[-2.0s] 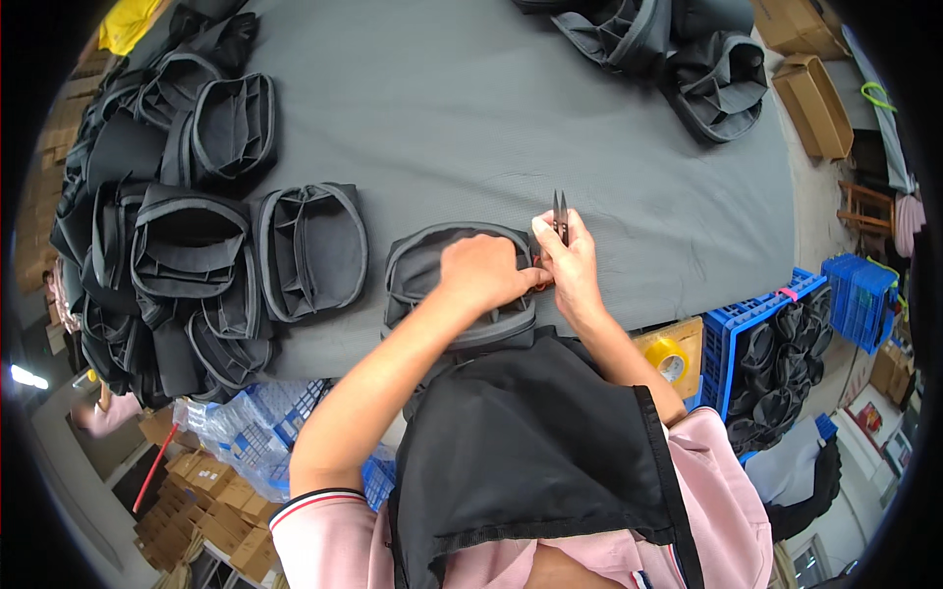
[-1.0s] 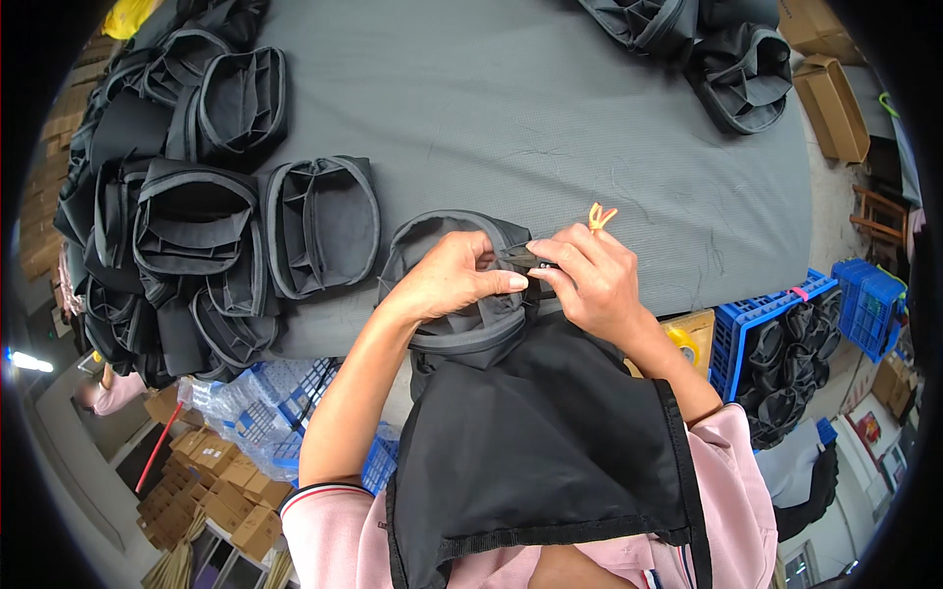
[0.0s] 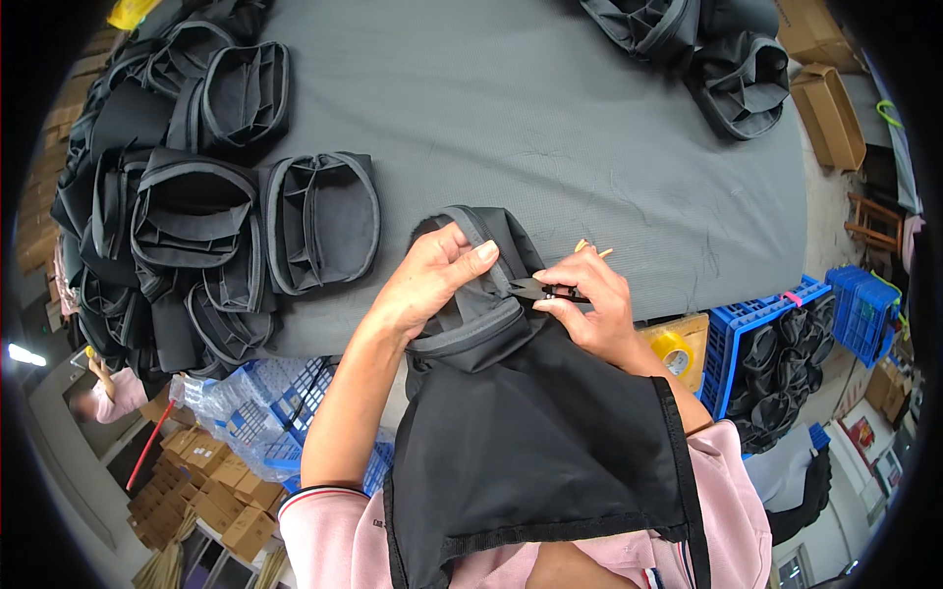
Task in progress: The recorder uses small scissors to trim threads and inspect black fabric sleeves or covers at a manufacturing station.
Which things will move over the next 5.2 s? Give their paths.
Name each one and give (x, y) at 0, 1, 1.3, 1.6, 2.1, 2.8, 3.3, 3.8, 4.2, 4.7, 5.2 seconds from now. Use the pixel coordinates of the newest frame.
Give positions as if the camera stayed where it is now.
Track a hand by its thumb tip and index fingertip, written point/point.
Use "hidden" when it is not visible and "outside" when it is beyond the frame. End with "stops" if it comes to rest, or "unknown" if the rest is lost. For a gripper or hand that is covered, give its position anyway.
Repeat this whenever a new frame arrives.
small thread snips with orange cord: (548, 292) (647, 257) (622, 242) (610, 229) outside (548, 217) (583, 198) (581, 219) (578, 208) (566, 207) (581, 206)
black fabric pouch with grey zipper: (471, 287) (483, 175) hidden hidden hidden hidden hidden hidden hidden hidden hidden
black fabric pouch with grey zipper: hidden outside outside outside outside (413, 88) (464, 163) (458, 167) stops
left hand: (495, 244)/(499, 250) (356, 166)/(398, 155) (52, 229)/(56, 186) (103, 149)/(125, 115) outside (477, 120)/(452, 95) (538, 204)/(511, 184) (516, 182)/(505, 182) (521, 188)/(510, 184) stops
right hand: (538, 299)/(543, 274) (623, 254)/(639, 228) (598, 241)/(604, 223) (594, 217)/(593, 211) outside (522, 204)/(533, 162) (538, 201)/(546, 200) (565, 226)/(579, 196) (574, 218)/(578, 196) (567, 219)/(573, 200) (578, 213)/(580, 193)

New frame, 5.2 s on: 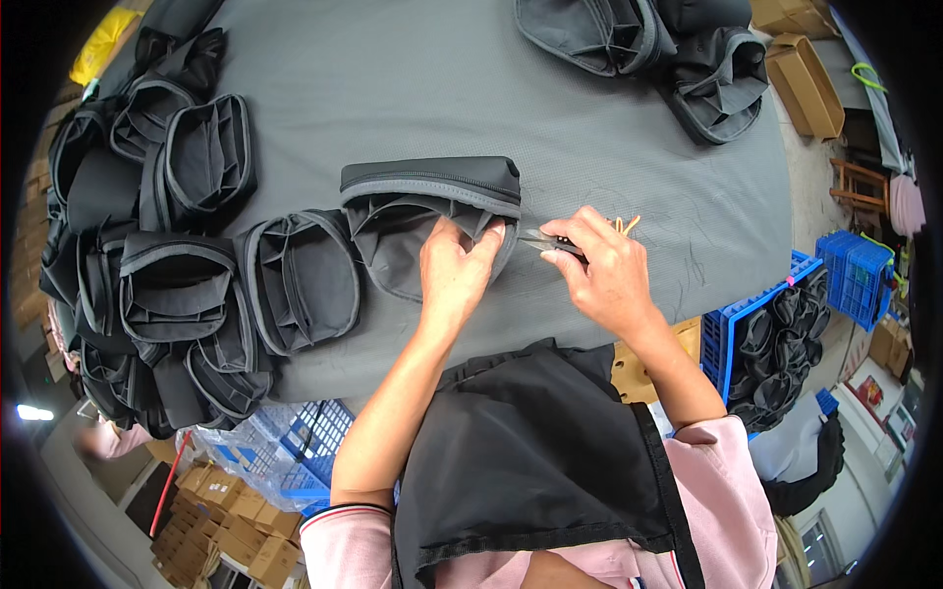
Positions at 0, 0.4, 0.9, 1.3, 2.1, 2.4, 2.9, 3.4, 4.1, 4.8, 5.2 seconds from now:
small thread snips with orange cord: (556, 244) (549, 245) (554, 242) (540, 270) (517, 249) (537, 249) (594, 286) (561, 251) (556, 309) stops
black fabric pouch with grey zipper: (432, 222) (431, 225) (427, 218) (430, 217) (415, 208) (429, 228) (470, 344) (428, 318) (453, 330) (459, 327) (455, 336)
left hand: (497, 227)/(485, 223) (498, 227)/(485, 220) (500, 219)/(484, 221) (508, 216)/(486, 224) (456, 291)/(437, 236) (482, 275)/(469, 262) (559, 375)/(561, 359) (500, 297)/(489, 275) (530, 330)/(512, 303) (507, 331)/(517, 317) (496, 323)/(510, 335)
right hand: (553, 252)/(554, 232) (548, 256)/(549, 236) (549, 249)/(549, 232) (534, 278)/(536, 258) (498, 250)/(489, 233) (522, 264)/(515, 252) (569, 313)/(572, 315) (525, 255)/(542, 223) (555, 315)/(556, 297) (551, 328)/(548, 303) (557, 323)/(556, 298)

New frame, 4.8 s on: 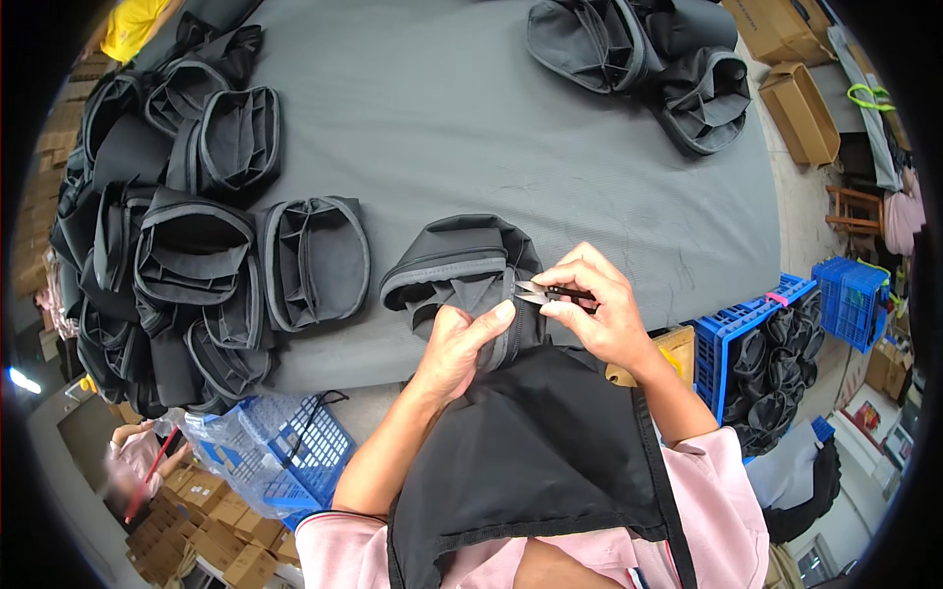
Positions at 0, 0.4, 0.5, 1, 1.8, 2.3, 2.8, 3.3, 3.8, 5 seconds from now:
small thread snips with orange cord: (554, 293) (555, 288) (578, 292) (522, 215) (553, 294) (540, 291) (533, 289) (562, 273) (581, 278) (555, 244)
black fabric pouch with grey zipper: (464, 286) (463, 287) (451, 290) (446, 277) (470, 305) (468, 309) (467, 308) (470, 278) stops
left hand: (506, 308)/(516, 302) (497, 298)/(509, 312) (456, 261)/(484, 265) (520, 258)/(500, 258) (505, 252)/(492, 263) (500, 255)/(488, 263) (501, 255)/(489, 262) (527, 270)/(502, 261) (505, 281)/(496, 275) (517, 273)/(504, 265)
right hand: (547, 307)/(545, 284) (553, 301)/(552, 275) (553, 318)/(565, 278) (502, 229)/(505, 218) (542, 305)/(551, 276) (541, 305)/(542, 276) (542, 305)/(539, 278) (540, 275)/(550, 269) (559, 274)/(553, 277) (537, 243)/(553, 243)

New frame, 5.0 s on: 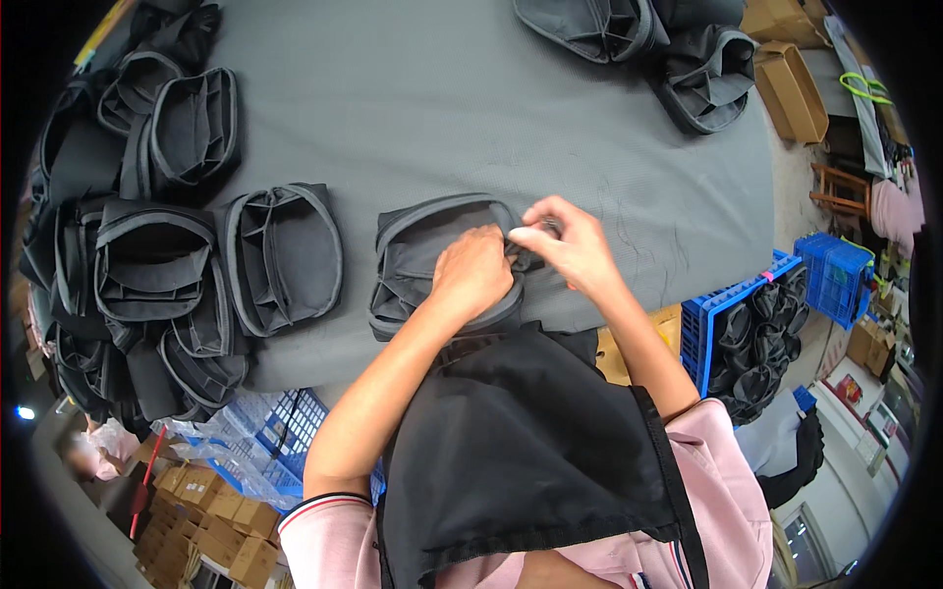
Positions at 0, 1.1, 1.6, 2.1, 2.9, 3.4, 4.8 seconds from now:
small thread snips with orange cord: (547, 227) (555, 251) (559, 257) (552, 287) (629, 304) (587, 224) (478, 66)
black fabric pouch with grey zipper: (446, 267) (463, 276) (461, 290) (464, 291) (520, 304) hidden hidden
black fabric pouch with grey zipper: (589, 19) (589, 19) (589, 19) (589, 19) (589, 19) (589, 19) (438, 149)
left hand: (504, 257)/(489, 248) (523, 275)/(511, 254) (519, 293)/(503, 271) (503, 248)/(505, 252) (484, 273)/(513, 256) unknown
right hand: (527, 226)/(544, 225) (547, 263)/(551, 241) (551, 262)/(550, 244) (551, 295)/(550, 272) (593, 310)/(602, 285) (559, 224)/(557, 216) (459, 97)/(473, 70)

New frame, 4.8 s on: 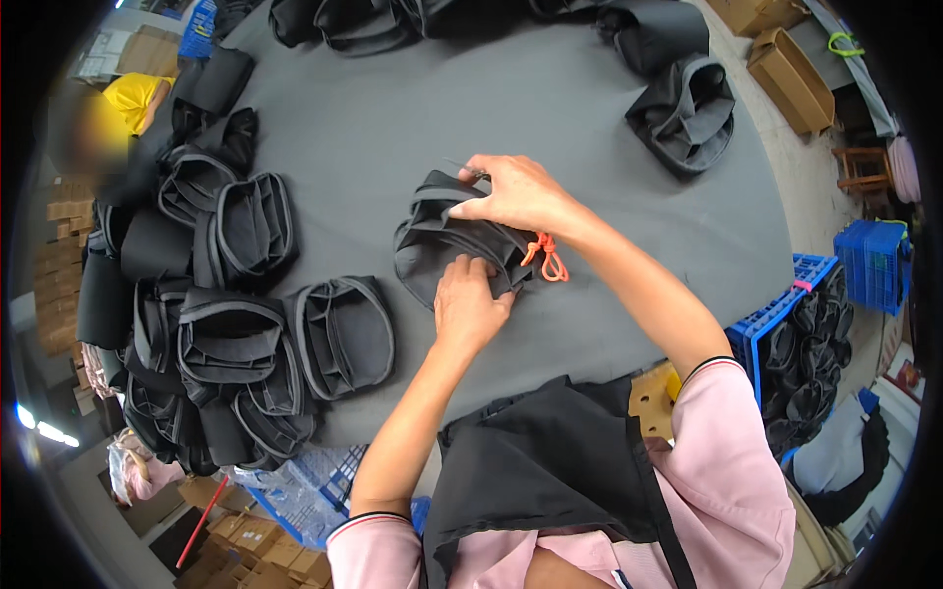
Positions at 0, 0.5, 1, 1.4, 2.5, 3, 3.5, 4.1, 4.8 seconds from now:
small thread snips with orange cord: (474, 172) (558, 292) (553, 286) (553, 286) (551, 293) (521, 303) (542, 285) (560, 273) (580, 280)
black fabric pouch with grey zipper: (460, 243) (443, 259) (448, 262) (451, 264) (455, 257) (458, 254) (470, 247) (473, 271) (477, 276)
left hand: (504, 291)/(486, 274) (490, 266)/(483, 269) (501, 270)/(477, 288) (504, 271)/(481, 286) (508, 261)/(483, 279) (513, 256)/(489, 272) (488, 318)/(476, 269) (515, 317)/(508, 307) (538, 327)/(536, 312)
right hand: (463, 205)/(473, 175) (542, 300)/(551, 280) (541, 292)/(544, 276) (544, 290)/(546, 273) (541, 301)/(541, 284) (522, 311)/(523, 292) (523, 287)/(514, 270) (547, 292)/(542, 281) (559, 290)/(566, 263)

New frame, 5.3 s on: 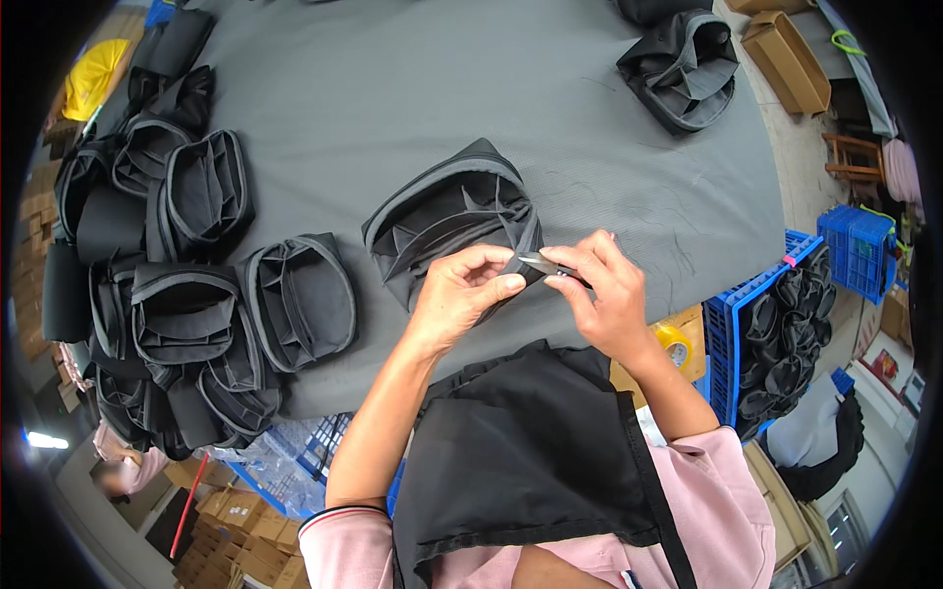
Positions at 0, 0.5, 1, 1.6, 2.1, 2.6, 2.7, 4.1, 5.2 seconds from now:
small thread snips with orange cord: (551, 267) (526, 275) (531, 251) (546, 268) (560, 261) (524, 248) (516, 243) (530, 283) (558, 273)
black fabric pouch with grey zipper: (451, 225) (436, 255) (442, 261) (438, 263) (433, 273) (428, 272) (418, 276) (440, 307) (444, 293)
left hand: (522, 281)/(520, 259) (489, 270)/(492, 299) (482, 269)/(498, 263) (483, 271)/(500, 272) (434, 225)/(473, 233) (467, 252)/(464, 248) (478, 260)/(463, 264) (473, 255)/(473, 262) (500, 285)/(479, 285)
right hand: (557, 278)/(554, 252) (532, 287)/(527, 263) (525, 264)/(519, 241) (544, 278)/(530, 254) (539, 273)/(539, 246) (499, 257)/(518, 243) (497, 253)/(507, 242) (520, 292)/(526, 270) (533, 287)/(528, 279)

